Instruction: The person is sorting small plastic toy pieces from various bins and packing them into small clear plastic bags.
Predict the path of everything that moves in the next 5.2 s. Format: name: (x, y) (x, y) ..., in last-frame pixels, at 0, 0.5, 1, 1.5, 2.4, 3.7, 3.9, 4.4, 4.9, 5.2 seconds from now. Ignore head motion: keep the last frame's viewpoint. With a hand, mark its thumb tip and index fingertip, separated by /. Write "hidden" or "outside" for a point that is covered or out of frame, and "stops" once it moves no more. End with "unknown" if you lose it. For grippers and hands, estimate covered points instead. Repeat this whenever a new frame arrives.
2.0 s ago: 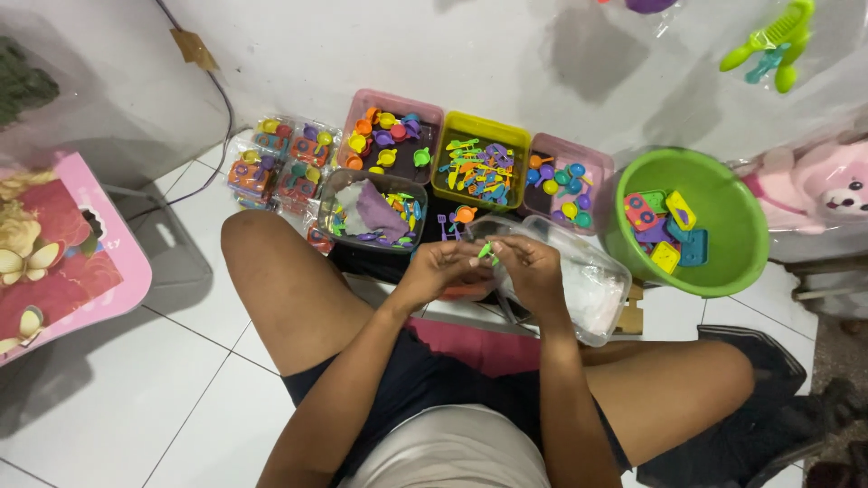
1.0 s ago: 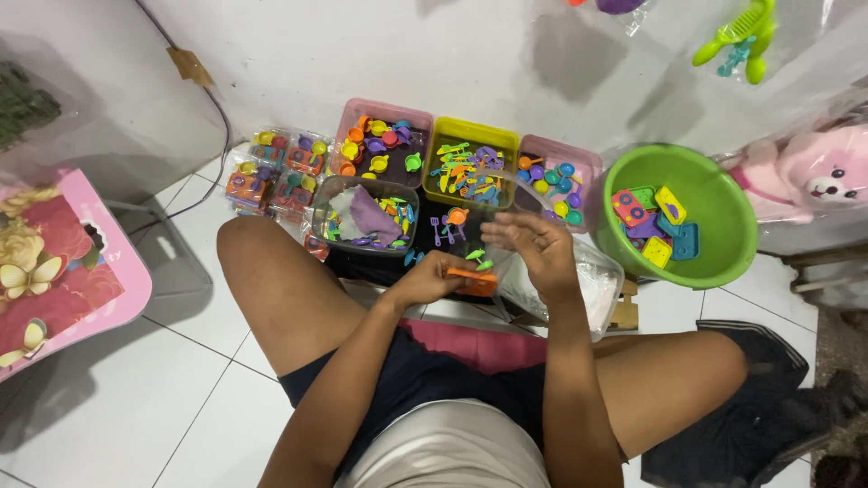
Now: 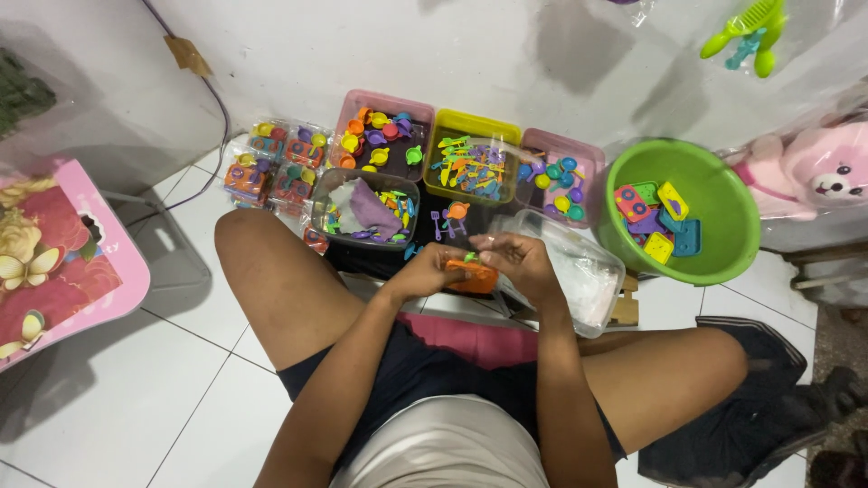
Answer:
clear plastic bag: (488, 224) (477, 217) (481, 218) (486, 221) (431, 173) (476, 210) (510, 221) (498, 240) (485, 248) (480, 248)
orange toy stove: (472, 277) (472, 275) (474, 271) (470, 268) (433, 232) (471, 271) (485, 281) (478, 281) (455, 297) (452, 293)
green toy utensils: (471, 256) (471, 250) (475, 252) (469, 259) (438, 228) (458, 276) (474, 287) hidden hidden hidden
blue toy utensils: (411, 251) (411, 251) (411, 251) (411, 251) hidden (498, 231) (512, 243) (523, 249) (536, 233) (508, 215)
left hand: (466, 279)/(477, 267) (470, 275)/(479, 261) (470, 269)/(478, 253) (462, 268)/(473, 250) (421, 215)/(430, 214) (476, 261)/(470, 230) (489, 271)/(489, 241) (475, 232)/(483, 226) (464, 249)/(475, 245) (464, 258)/(476, 254)
right hand: (480, 256)/(481, 250) (477, 244)/(484, 250) (477, 241)/(487, 252) (470, 252)/(475, 251) (473, 219)/(463, 223) (514, 233)/(503, 225) (516, 244)/(515, 238) (533, 249)/(526, 245) (549, 236)/(555, 228) (515, 222)/(525, 212)

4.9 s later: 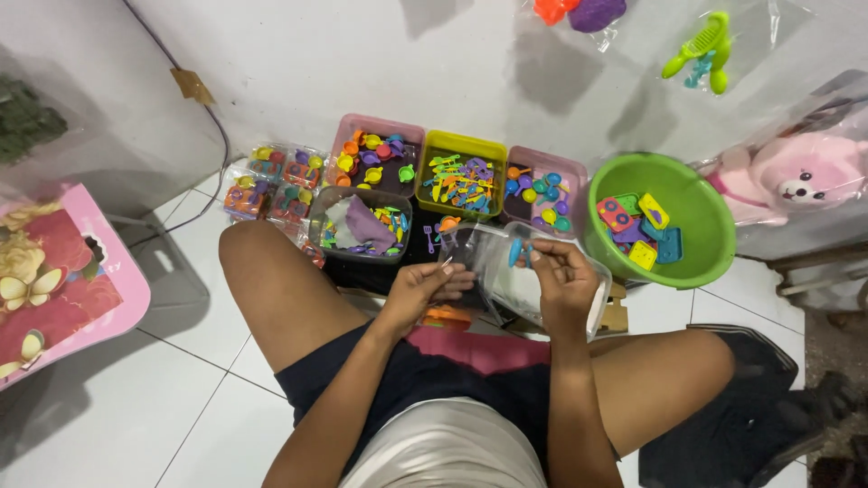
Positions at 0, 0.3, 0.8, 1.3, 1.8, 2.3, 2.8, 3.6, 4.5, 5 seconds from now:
clear plastic bag: (472, 268) (466, 268) (461, 279) (459, 279) (471, 270) (476, 273) (468, 272) (482, 259) (485, 254) (484, 251)
orange toy stove: (445, 317) (441, 313) (447, 310) (445, 315) (463, 315) (463, 318) (458, 321) (465, 318) (466, 306) (465, 306)
green toy utensils: hidden hidden hidden hidden hidden hidden (447, 323) (451, 325) (455, 314) (457, 308)
blue toy utensils: (518, 252) (491, 235) (469, 259) (460, 278) (481, 257) (473, 279) (463, 279) (469, 283) (468, 286) (470, 291)
left hand: (452, 269)/(463, 266) (452, 279)/(464, 275) (452, 283)/(464, 276) (457, 288)/(467, 282) (467, 313)/(481, 302) (466, 311)/(479, 300) (466, 306)/(475, 293) (462, 317)/(472, 301) (456, 305)/(469, 294) (457, 303)/(470, 294)
right hand: (531, 255)/(537, 247) (498, 242)/(506, 232) (479, 252)/(481, 246) (467, 265)/(466, 260) (494, 244)/(487, 237) (495, 249)/(491, 248) (471, 275)/(469, 264) (480, 266)/(479, 261) (469, 274)/(475, 261) (470, 278)/(474, 265)

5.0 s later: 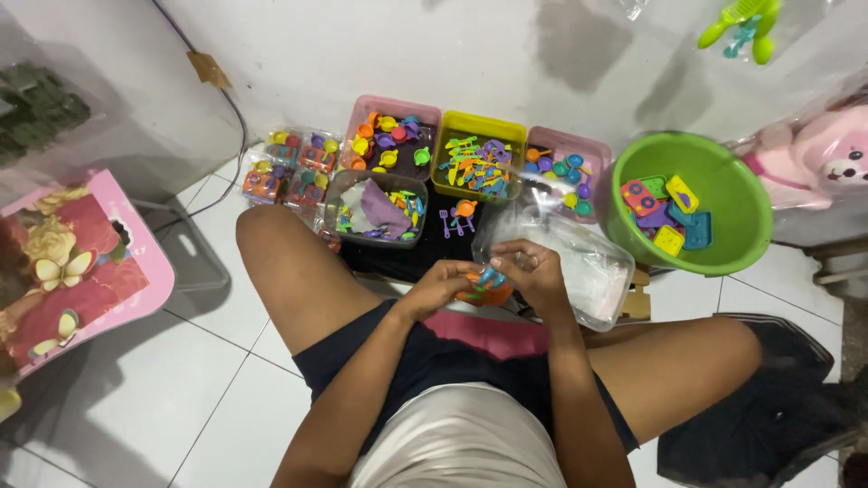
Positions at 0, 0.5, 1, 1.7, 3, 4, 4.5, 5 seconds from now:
clear plastic bag: (505, 233) (507, 239) (494, 215) (387, 172) (401, 175) (502, 257) (491, 259) (495, 252)
orange toy stove: (484, 290) (486, 287) (481, 271) (410, 226) (419, 237) (472, 300) (477, 289) (460, 288)
green toy utensils: (476, 291) (478, 290) (479, 277) (411, 230) (421, 243) (472, 307) hidden hidden
blue toy utensils: (490, 275) (495, 273) (483, 276) (415, 225) (424, 237) (478, 306) hidden hidden
purple toy utensils: (454, 221) (454, 221) (454, 221) (450, 219) (477, 227) (527, 245) (499, 250) (541, 231)
orange toy pan: (465, 207) (465, 207) (465, 207) (465, 207) (459, 223) stops
left hand: (476, 287)/(490, 277) (477, 280)/(488, 270) (478, 269)/(484, 254) (390, 218)/(392, 207) (411, 231)/(414, 214) (473, 294)/(480, 274) (477, 269)/(484, 235) (464, 245)/(473, 237)
right hand: (490, 262)/(494, 248) (495, 252)/(498, 239) (503, 246)/(500, 236) (453, 248)/(450, 230) (477, 228)/(482, 228) (543, 245)/(542, 249) (511, 255)/(513, 258) (563, 237)/(561, 232)

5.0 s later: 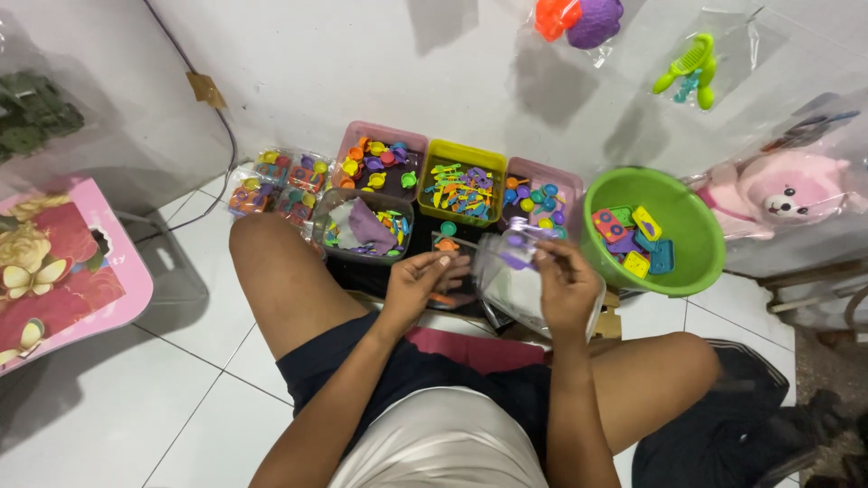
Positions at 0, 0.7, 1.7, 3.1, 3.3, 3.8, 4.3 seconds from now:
clear plastic bag: (477, 266) (472, 270) (481, 279) (467, 274) (462, 266) (460, 256) (476, 253)
orange toy stove: (445, 300) hidden (463, 309) (461, 317) (462, 314) (461, 310) (468, 311)
purple toy utensils: (519, 247) (503, 245) (486, 266) (467, 276) (462, 271) (457, 267) (470, 260)
left hand: (449, 258)/(457, 252) (465, 282)/(469, 273) (469, 283)/(478, 272) (465, 304)/(472, 293) (465, 298)/(470, 287) (457, 289)/(455, 282) (467, 307)/(472, 283)
right hand: (539, 252)/(538, 248) (519, 249)/(525, 246) (496, 259)/(503, 238) (479, 276)/(477, 254) (487, 275)/(483, 265) (477, 276)/(472, 277) (494, 271)/(491, 274)

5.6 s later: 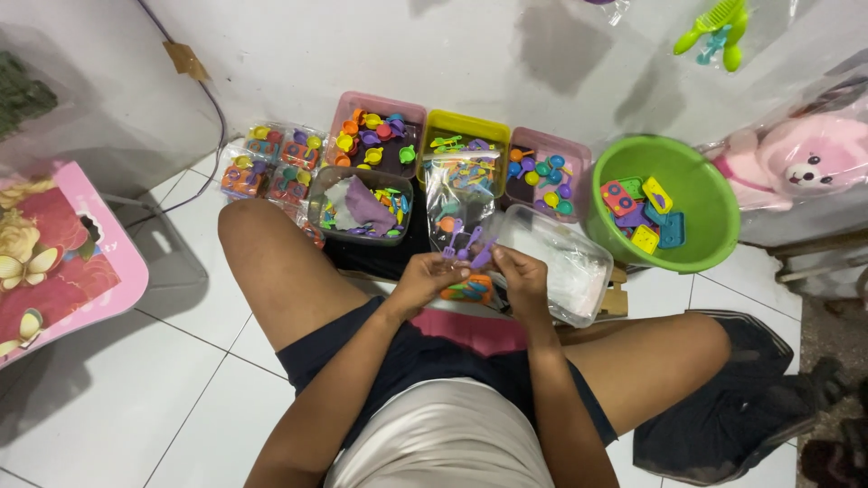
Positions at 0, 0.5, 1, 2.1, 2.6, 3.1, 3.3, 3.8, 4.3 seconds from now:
clear plastic bag: (464, 226) (463, 242) (483, 260) (475, 259) (460, 250) (476, 258) stops
green toy utensils: (467, 289) (465, 287) (475, 306) (472, 298) (466, 286) (475, 289) stops
blue toy utensils: (472, 287) (470, 284) (480, 303) (477, 295) (472, 282) (482, 285) stops
purple toy utensils: (468, 249) (464, 241) (484, 257) (471, 259) (457, 246) (474, 250) stops
left hand: (469, 277)/(467, 264) (466, 268)/(463, 260) (471, 299)/(479, 280) (466, 290)/(472, 278) (464, 268)/(463, 262) (467, 285)/(471, 261) (466, 283)/(472, 259) (471, 289)/(481, 264) (469, 285)/(479, 268)
right hand: (499, 252)/(489, 246) (480, 260)/(482, 252) (503, 240)/(495, 238) (487, 261)/(489, 252) (488, 255)/(484, 256) (496, 258)/(494, 256) (501, 258)/(501, 256) stops

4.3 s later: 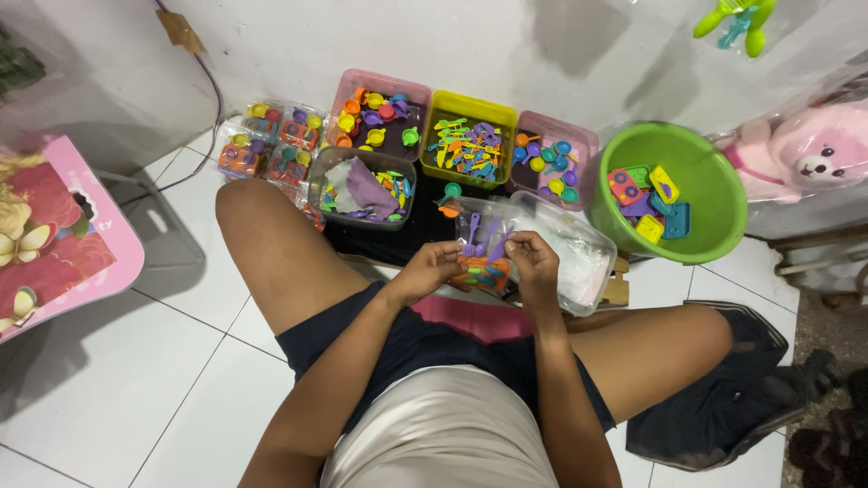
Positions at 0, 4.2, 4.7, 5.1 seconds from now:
left hand: (473, 271)/(484, 254) (458, 247)/(465, 243) (462, 251)/(470, 245) (465, 268)/(467, 240)

